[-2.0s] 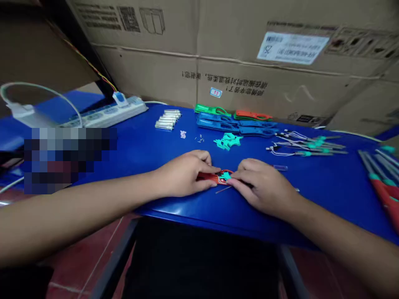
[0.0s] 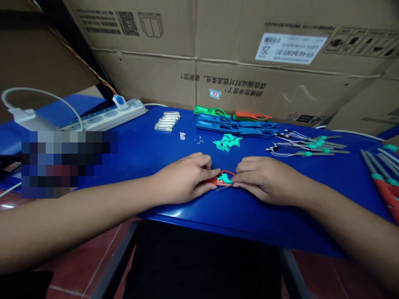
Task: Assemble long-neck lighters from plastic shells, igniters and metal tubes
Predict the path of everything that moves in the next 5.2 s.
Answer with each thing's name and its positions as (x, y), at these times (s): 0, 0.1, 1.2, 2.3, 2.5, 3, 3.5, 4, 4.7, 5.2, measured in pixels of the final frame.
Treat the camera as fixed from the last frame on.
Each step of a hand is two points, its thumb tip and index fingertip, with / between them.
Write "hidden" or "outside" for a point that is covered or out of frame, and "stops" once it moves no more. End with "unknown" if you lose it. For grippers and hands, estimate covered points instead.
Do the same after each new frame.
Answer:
left hand: (216, 187)/(223, 174) (216, 187)/(224, 173) (236, 219)/(233, 216) (212, 185)/(216, 173) (209, 181)/(217, 171) (210, 183)/(219, 173) (209, 184)/(220, 172) stops
right hand: (236, 184)/(233, 188) (236, 184)/(234, 187) (237, 187)/(242, 193) (232, 182)/(236, 190) (230, 180)/(235, 188) (223, 175)/(234, 182) (225, 180)/(224, 175) (233, 184)/(229, 177) stops

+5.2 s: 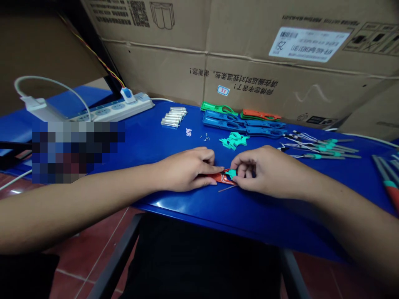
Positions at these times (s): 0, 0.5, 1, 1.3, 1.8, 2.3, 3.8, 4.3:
right hand: (238, 180)/(231, 176) (235, 181)/(229, 178) (237, 181)/(230, 178) (239, 180)/(233, 179) (241, 182)/(240, 183) (242, 181)/(237, 181) (231, 179)/(240, 184) (224, 175)/(229, 182)

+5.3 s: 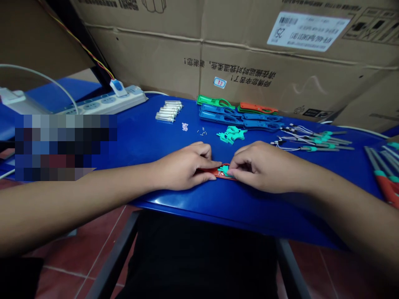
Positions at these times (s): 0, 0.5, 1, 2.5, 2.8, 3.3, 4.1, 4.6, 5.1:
left hand: (217, 178)/(225, 168) (216, 179)/(225, 168) (216, 178)/(225, 168) (217, 176)/(227, 165) (218, 175)/(228, 166) (218, 176)/(227, 163) (224, 133)/(218, 136) (210, 179)/(213, 170) (209, 178)/(211, 170)
right hand: (232, 173)/(233, 180) (229, 174)/(234, 181) (234, 177)/(237, 182) (223, 169)/(229, 175) (224, 170)/(230, 177) (225, 168)/(230, 175) (256, 152)/(254, 154) (241, 177)/(238, 176) (241, 174)/(239, 173)

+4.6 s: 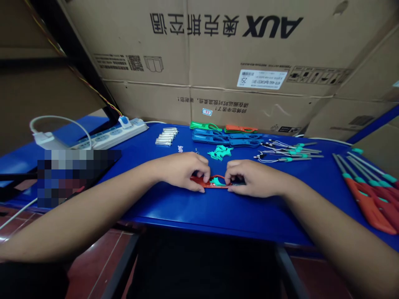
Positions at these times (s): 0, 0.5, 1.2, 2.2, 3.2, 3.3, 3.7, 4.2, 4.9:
tiny pale pink valve lever: hidden hidden hidden hidden hidden hidden (180, 149) (182, 146) (211, 173)
left hand: (204, 193)/(206, 185) (203, 192)/(205, 185) (202, 184)/(204, 179) (171, 143)/(170, 142) (170, 147)/(171, 144) (173, 149)/(176, 146) (176, 148)/(178, 149) (181, 145)/(182, 146) (215, 173)/(212, 176)
right hand: (231, 189)/(228, 188) (231, 186)/(229, 186) (236, 187)/(231, 186) (228, 185)/(223, 186) (225, 182)/(222, 182) (226, 183)/(222, 183) (225, 184)/(221, 183) (224, 177)/(220, 174) (218, 177)/(215, 174)

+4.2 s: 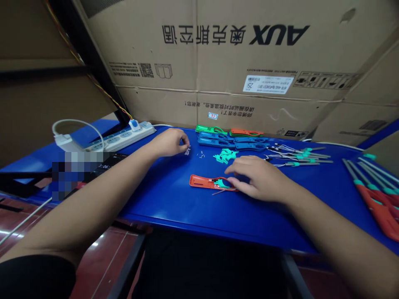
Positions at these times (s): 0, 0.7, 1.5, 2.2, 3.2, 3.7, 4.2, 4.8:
small whitish gas cylinder: hidden hidden (171, 146) (222, 170) (224, 171) (224, 171) (222, 174) (207, 162)
tiny pale pink valve lever: (188, 148) (217, 175) (228, 170) (228, 172) (230, 173) (231, 173) (228, 177) (214, 162)
left hand: (187, 148)/(188, 148) (222, 175)/(217, 179) (170, 149)/(172, 147) (220, 172)/(231, 170) (222, 172)/(234, 170) (217, 171)/(233, 170) (215, 170)/(230, 173) (209, 166)/(213, 164)
right hand: (230, 179)/(225, 177) (224, 179)/(221, 177) (233, 173)/(230, 175) (235, 174)/(230, 176) (237, 175)/(233, 177) (238, 176)/(235, 177) (236, 181)/(231, 183) (223, 195)/(219, 193)

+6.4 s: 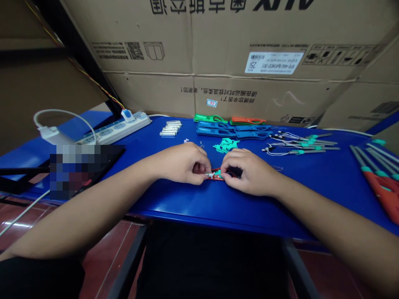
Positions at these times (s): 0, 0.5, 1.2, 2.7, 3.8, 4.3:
left hand: (204, 177)/(210, 179) (203, 177)/(210, 178) (207, 175)/(212, 175) (213, 175)/(215, 176) (205, 165)/(207, 167) (205, 165)/(204, 168)
right hand: (225, 175)/(225, 177) (224, 174)/(225, 177) (221, 174)/(217, 176) (223, 172)/(220, 177) (220, 174)/(217, 175) (220, 172)/(217, 172)

